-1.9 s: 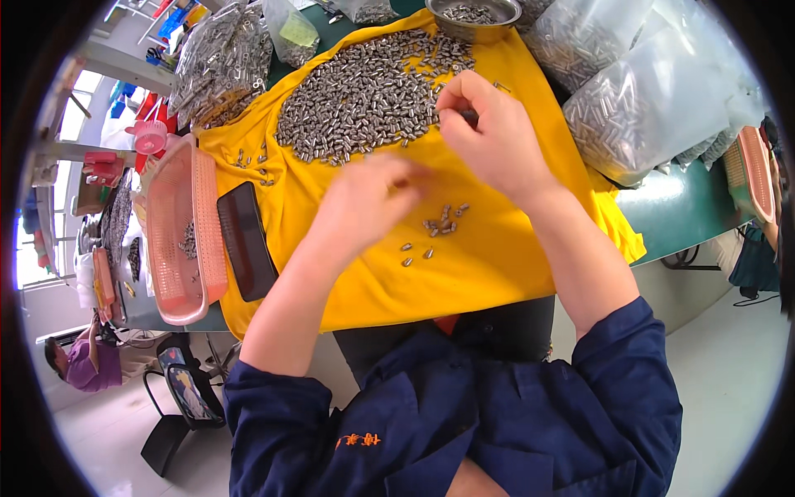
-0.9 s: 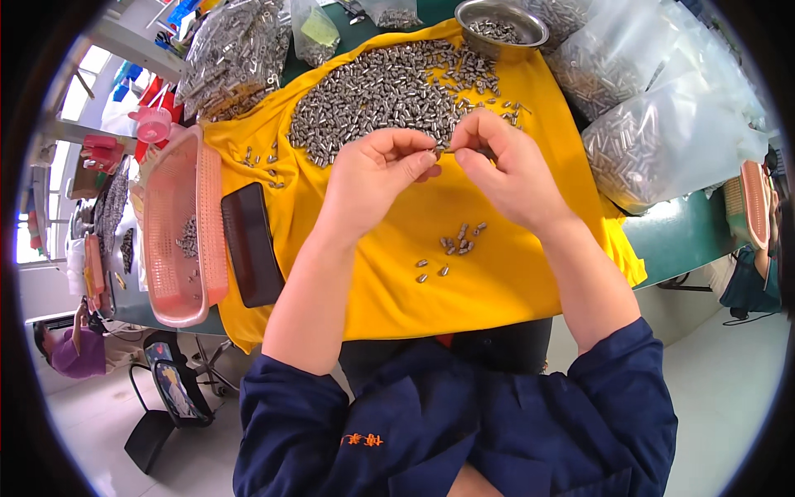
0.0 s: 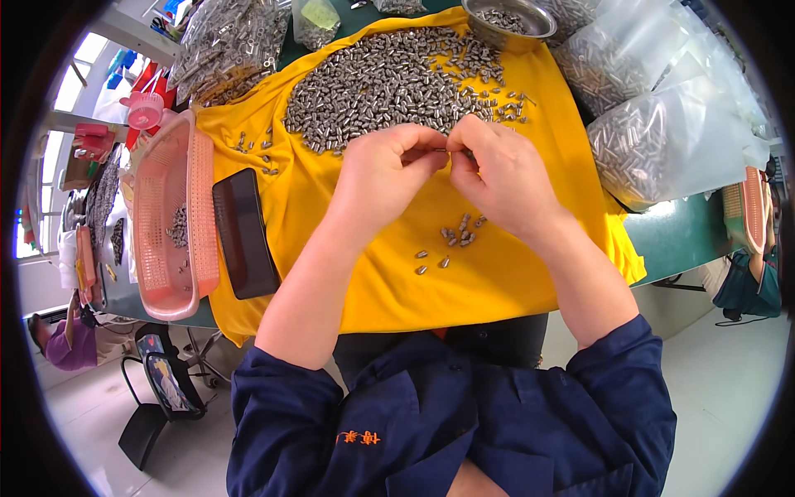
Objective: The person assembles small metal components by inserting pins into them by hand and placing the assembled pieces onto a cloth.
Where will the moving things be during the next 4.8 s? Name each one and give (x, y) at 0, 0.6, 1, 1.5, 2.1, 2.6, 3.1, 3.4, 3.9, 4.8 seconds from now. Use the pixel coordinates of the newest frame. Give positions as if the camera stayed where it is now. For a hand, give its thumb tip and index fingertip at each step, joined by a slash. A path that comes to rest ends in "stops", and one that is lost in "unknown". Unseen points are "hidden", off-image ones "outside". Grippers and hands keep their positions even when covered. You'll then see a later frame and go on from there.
thin metal pin tool: (448, 150) (447, 153) (446, 151) (463, 134) (449, 137) (451, 146) (453, 141) (459, 146) (458, 143) (489, 115)
small bullet-shaped metal component: (442, 150) (438, 155) (439, 152) (419, 143) (432, 141) (443, 148) (448, 141) (452, 145) (449, 143) (425, 142)
left hand: (438, 157)/(442, 145) (428, 158)/(428, 147) (434, 161)/(440, 149) (413, 153)/(419, 140) (424, 147)/(429, 134) (432, 152)/(437, 139) (438, 147)/(442, 138) (442, 148)/(446, 137) (435, 147)/(441, 133) (421, 155)/(423, 147)
right hand: (460, 154)/(466, 149) (460, 157)/(462, 149) (458, 159)/(462, 151) (471, 148)/(476, 140) (465, 147)/(467, 138) (461, 152)/(460, 146) (462, 146)/(465, 139) (466, 149)/(469, 142) (464, 150)/(467, 140) (487, 123)/(488, 117)

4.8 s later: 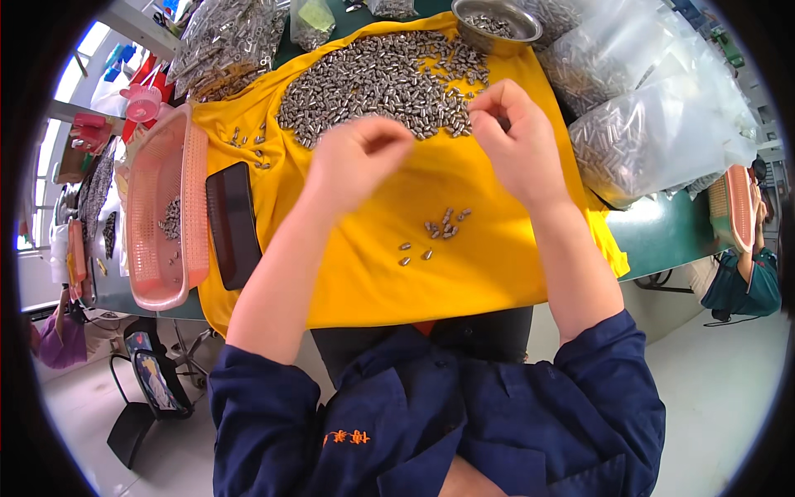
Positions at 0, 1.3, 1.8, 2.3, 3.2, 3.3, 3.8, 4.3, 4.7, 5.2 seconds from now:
thin metal pin tool: (471, 112) (437, 132) (438, 136) (437, 141) (440, 132) (440, 132) (440, 138) (443, 133) (465, 100) (444, 126)
left hand: (406, 151)/(408, 143) (415, 147)/(416, 141) (421, 143)/(424, 130) (423, 152)/(429, 138) (415, 136)/(423, 125) (416, 137)/(423, 125) (419, 141)/(425, 130) (412, 139)/(417, 131) (416, 169)/(419, 159) (410, 159)/(406, 151)
right hand: (469, 120)/(470, 114) (453, 132)/(454, 126) (447, 142)/(448, 135) (446, 148)/(450, 141) (449, 135)/(449, 129) (447, 136)/(448, 131) (447, 142)/(449, 135) (451, 138)/(453, 131) (470, 113)/(469, 108) (455, 130)/(456, 125)

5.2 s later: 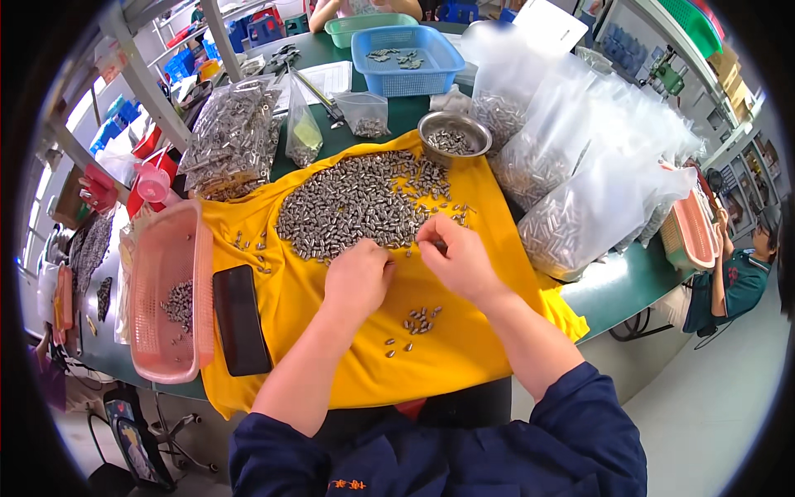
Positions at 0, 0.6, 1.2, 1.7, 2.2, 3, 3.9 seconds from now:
thin metal pin tool: (416, 242) (410, 253) (409, 260) (416, 248) (413, 255) (442, 217) (454, 198)
small bullet-shaped metal component: hidden (404, 253) (405, 260) (405, 248) (409, 255) (386, 221) hidden
left hand: (390, 269)/(386, 262) (397, 257)/(401, 248) (400, 265)/(404, 257) (397, 255)/(400, 245) (402, 260)/(405, 252) (383, 219)/(384, 211) (385, 248)/(391, 239)
right hand: (425, 245)/(426, 240) (416, 256)/(417, 252) (416, 265)/(417, 258) (425, 252)/(426, 246) (421, 261)/(423, 253) (448, 223)/(449, 220) (457, 208)/(457, 205)

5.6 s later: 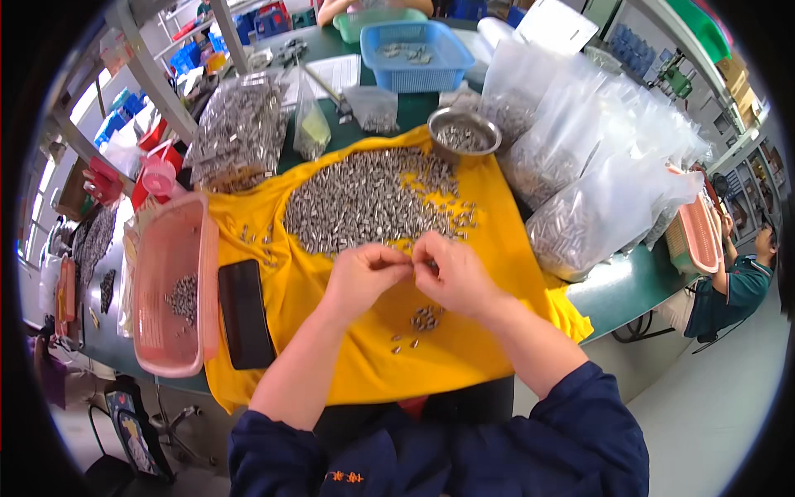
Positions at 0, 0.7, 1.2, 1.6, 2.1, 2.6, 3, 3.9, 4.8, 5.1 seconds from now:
thin metal pin tool: (414, 263) (426, 242) (438, 240) (435, 242) (434, 242) (414, 252) (422, 250) (457, 211) (441, 221) (422, 249)
small bullet-shaped metal component: (409, 263) (402, 249) (424, 245) (422, 249) (421, 248) (410, 253) (414, 251) (420, 297) hidden hidden
left hand: (405, 271)/(405, 263) (398, 259)/(399, 247) (418, 253)/(420, 245) (420, 253)/(422, 245) (417, 256)/(418, 248) (412, 259)/(410, 250) (404, 257)/(406, 245) (411, 296)/(413, 287) (403, 248)/(408, 240) (401, 249)/(404, 241)
right hand: (420, 267)/(423, 259) (430, 246)/(431, 244) (445, 242)/(439, 238) (444, 243)/(438, 239) (441, 244)/(434, 242) (424, 253)/(424, 248) (430, 253)/(432, 245) (458, 216)/(458, 214) (445, 224)/(447, 221) (433, 248)/(433, 243)

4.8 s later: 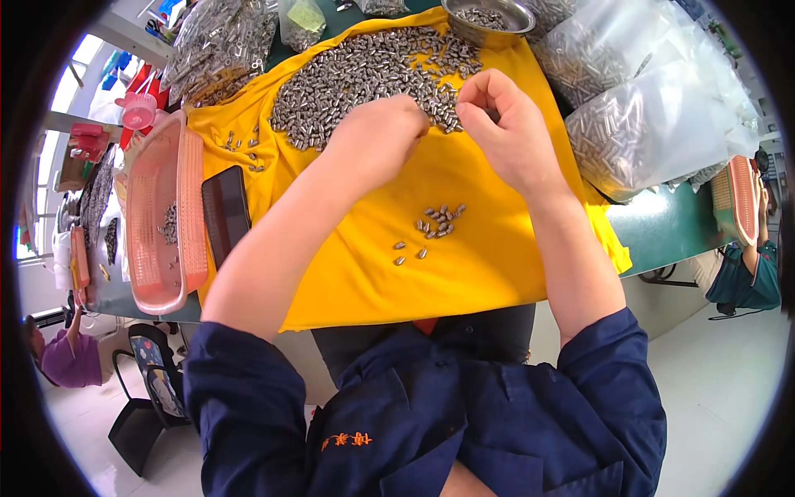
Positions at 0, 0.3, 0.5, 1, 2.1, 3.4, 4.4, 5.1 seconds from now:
small clear plastic bag of metal parts: (380, 6) (380, 6) (380, 6) (380, 6) (380, 6) outside outside outside
thin metal pin tool: (458, 104) (433, 138) (431, 138) (431, 142) (518, 81) (452, 122) (441, 129) (456, 95)
small bullet-shaped metal component: hidden (415, 134) (424, 142) (429, 144) (342, 69) hidden hidden hidden
left hand: (413, 140)/(419, 131) (406, 138)/(411, 129) (413, 147)/(417, 133) (420, 148)/(426, 138) (344, 75)/(343, 67) outside outside (377, 150)/(377, 135)
right hand: (462, 108)/(466, 105) (447, 137)/(447, 131) (442, 143)/(441, 136) (438, 148)/(443, 137) (500, 98)/(505, 96) (457, 132)/(463, 125) (448, 141)/(451, 133) (460, 104)/(462, 96)

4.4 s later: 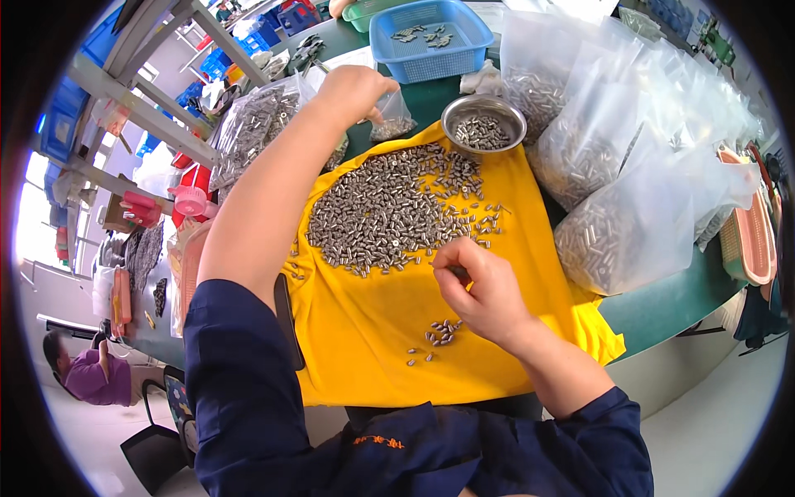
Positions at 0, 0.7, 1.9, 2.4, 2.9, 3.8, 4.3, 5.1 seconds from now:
thin metal pin tool: (435, 265) (450, 226) (432, 249) (434, 248) (424, 275) (426, 273) (427, 268) (423, 277)
small bullet-shaped metal component: hidden hidden hidden (410, 257) (422, 272) (423, 271) (415, 264) (422, 274)
left hand: (372, 116)/(389, 90) (393, 268)/(393, 254) (407, 261)/(406, 254) (404, 262)/(409, 251) (417, 278)/(421, 264) (416, 277)/(421, 264) (407, 273)/(411, 262) (416, 279)/(419, 272)
right hand: (441, 274)/(443, 268) (454, 234)/(456, 227) (439, 257)/(439, 247) (442, 259)/(440, 251) (431, 278)/(434, 273) stops

